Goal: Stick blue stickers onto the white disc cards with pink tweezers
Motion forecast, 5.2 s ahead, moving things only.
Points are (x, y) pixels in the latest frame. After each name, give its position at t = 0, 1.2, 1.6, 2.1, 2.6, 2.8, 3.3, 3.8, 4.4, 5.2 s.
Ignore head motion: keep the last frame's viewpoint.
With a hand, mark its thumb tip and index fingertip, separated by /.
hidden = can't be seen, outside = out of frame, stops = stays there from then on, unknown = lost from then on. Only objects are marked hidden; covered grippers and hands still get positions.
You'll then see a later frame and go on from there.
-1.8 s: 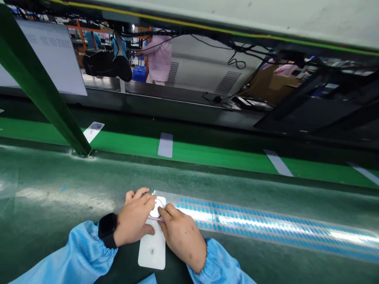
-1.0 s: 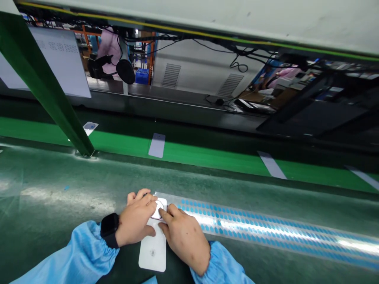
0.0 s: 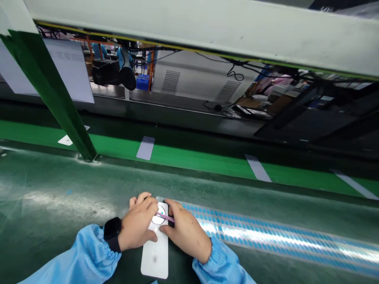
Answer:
pink tweezers: (165, 218) (213, 173) (200, 200) (192, 197) (192, 197) (194, 198) (181, 200) stops
white disc card: (156, 241) (178, 147) stops
white disc card: (146, 148) (132, 137) (129, 135) (143, 192) (155, 239) (155, 241) (158, 243) stops
blue sticker: hidden hidden hidden hidden (178, 211) (179, 213) (166, 217) stops
left hand: (154, 240)/(157, 217) (139, 148)/(135, 144) (134, 142)/(128, 139) (132, 179)/(131, 178) (146, 218)/(147, 219) (156, 227)/(157, 213) (160, 233)/(158, 215) stops
right hand: (165, 227)/(161, 207) (201, 178)/(199, 178) (194, 193)/(188, 201) (185, 197)/(185, 201) (184, 196)/(186, 202) (184, 196)/(185, 203) (171, 200)/(172, 207) stops

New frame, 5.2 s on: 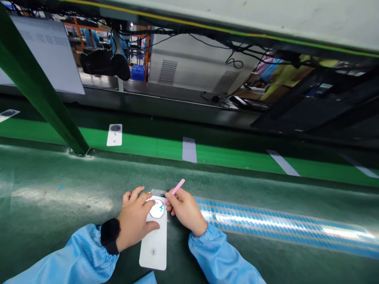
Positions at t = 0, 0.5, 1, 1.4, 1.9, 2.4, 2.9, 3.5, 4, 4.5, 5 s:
pink tweezers: (174, 192) (174, 193) (175, 194) (167, 214) (157, 220) (156, 218) (159, 218) (174, 177) (191, 138) (200, 194) (190, 199)
white disc card: (154, 233) (154, 232) (155, 234) (159, 234) (158, 237) (160, 241) (158, 239) (161, 226) (176, 142) stops
white disc card: (189, 150) (189, 150) (189, 150) (189, 150) (189, 150) (189, 150) (189, 150) (189, 150) (142, 137) (139, 143) (158, 233)
left hand: (157, 225)/(155, 206) (157, 224)/(157, 211) (156, 224)/(160, 213) (155, 223)/(159, 212) (154, 222)/(155, 208) (155, 222)/(155, 207) (157, 222)/(155, 205) (147, 196)/(150, 182) (144, 148)/(139, 142) (129, 139)/(132, 139) (139, 207)/(143, 208)
right hand: (165, 193)/(166, 198) (165, 193)/(166, 199) (167, 194)/(167, 199) (170, 212)/(162, 214) (164, 220)/(158, 217) (163, 219)/(157, 215) (165, 220)/(158, 218) (167, 183)/(163, 178) (183, 142)/(183, 142) (195, 187)/(188, 194) (181, 202)/(184, 203)

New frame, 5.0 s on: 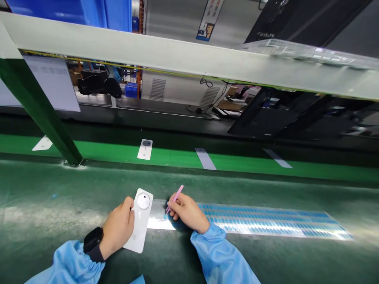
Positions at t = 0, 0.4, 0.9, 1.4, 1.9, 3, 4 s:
pink tweezers: (175, 199) (174, 200) (162, 192) (162, 193) (161, 193) (173, 193) (147, 221)
white disc card: (139, 221) (145, 224) (142, 230) stops
blue sticker: hidden (165, 217) (150, 209) (151, 210) (151, 210) hidden hidden
left hand: (129, 209)/(132, 210) (138, 218)/(139, 211) (146, 232)/(148, 210) (146, 232)/(149, 211) (146, 231)/(148, 211) (146, 228)/(150, 215) (144, 230)/(146, 213)
right hand: (167, 203)/(169, 204) (166, 202)/(169, 206) (152, 194)/(157, 199) (153, 195)/(156, 199) (153, 195)/(156, 199) (163, 194)/(163, 200) (155, 221)/(149, 220)

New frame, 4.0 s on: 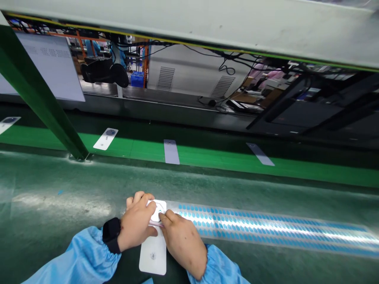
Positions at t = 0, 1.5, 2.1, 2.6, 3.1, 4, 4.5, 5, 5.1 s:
pink tweezers: (156, 223) (165, 214) (191, 134) (214, 188) (191, 210) hidden hidden hidden (186, 202)
white disc card: (154, 237) (157, 232) (174, 145) (161, 142) stops
white disc card: (171, 151) (171, 151) (146, 149) (138, 137) (147, 203) (157, 197) (156, 210) (156, 226) (153, 231)
left hand: (153, 232)/(155, 214) (155, 232)/(156, 208) (145, 155)/(141, 149) (146, 143)/(144, 139) (134, 192)/(138, 190) (158, 221)/(154, 207) unknown
right hand: (165, 224)/(158, 222) (166, 223)/(160, 205) (182, 141)/(181, 140) (202, 182)/(197, 186) (181, 212)/(184, 215) unknown

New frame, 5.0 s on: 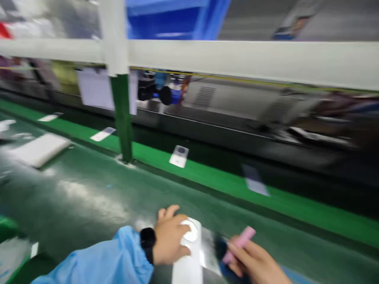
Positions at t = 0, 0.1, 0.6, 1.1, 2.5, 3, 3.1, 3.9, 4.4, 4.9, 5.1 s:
pink tweezers: hidden (236, 241) (214, 218) (214, 224) (213, 223) (213, 223) (213, 224) (192, 249) stops
white disc card: (188, 254) (188, 259) (191, 261) (192, 260) (193, 260) (193, 258) (194, 259) (194, 262) (195, 263) stops
blue sticker: hidden (217, 258) (197, 235) (197, 239) stops
left hand: (193, 258)/(191, 237) (188, 252)/(189, 236) (187, 256)/(191, 238) (187, 258)/(192, 241) (186, 257)/(192, 242) (185, 254)/(193, 245) (184, 254)/(194, 246) (185, 255)/(190, 239) (186, 254)/(189, 239) (187, 255)/(189, 241) (189, 256)/(189, 240)

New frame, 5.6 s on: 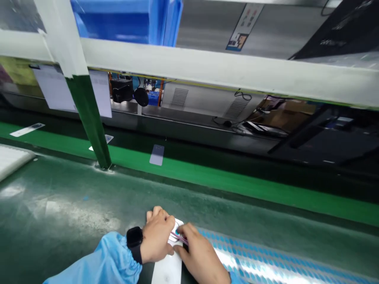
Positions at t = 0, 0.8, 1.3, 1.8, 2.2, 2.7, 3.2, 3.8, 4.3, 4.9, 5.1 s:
pink tweezers: (179, 237) (192, 151) (238, 206) (233, 219) (216, 244) (213, 217) (212, 218) (214, 218) (192, 222) stops
white disc card: (168, 257) (174, 161) (179, 156) stops
white disc card: (157, 155) (157, 155) (148, 145) (169, 179) (176, 262) (174, 264) (172, 257) (170, 261) (168, 256) stops
blue sticker: hidden hidden hidden hidden hidden hidden (200, 234) (200, 235) (176, 236) stops
left hand: (174, 255)/(171, 231) (143, 177)/(141, 169) (149, 155)/(144, 150) (142, 174)/(147, 176) (149, 242)/(154, 238) (164, 247)/(168, 230) (165, 253)/(171, 232) (168, 257)/(169, 229) stops
right hand: (181, 245)/(174, 233) (184, 155)/(184, 153) (226, 207)/(222, 201) (232, 208)/(221, 212) (207, 240)/(207, 243) (204, 215)/(207, 222) (201, 213)/(205, 220) (202, 212)/(205, 221) (182, 217)/(185, 226) (180, 217)/(183, 225) (181, 217)/(183, 224)

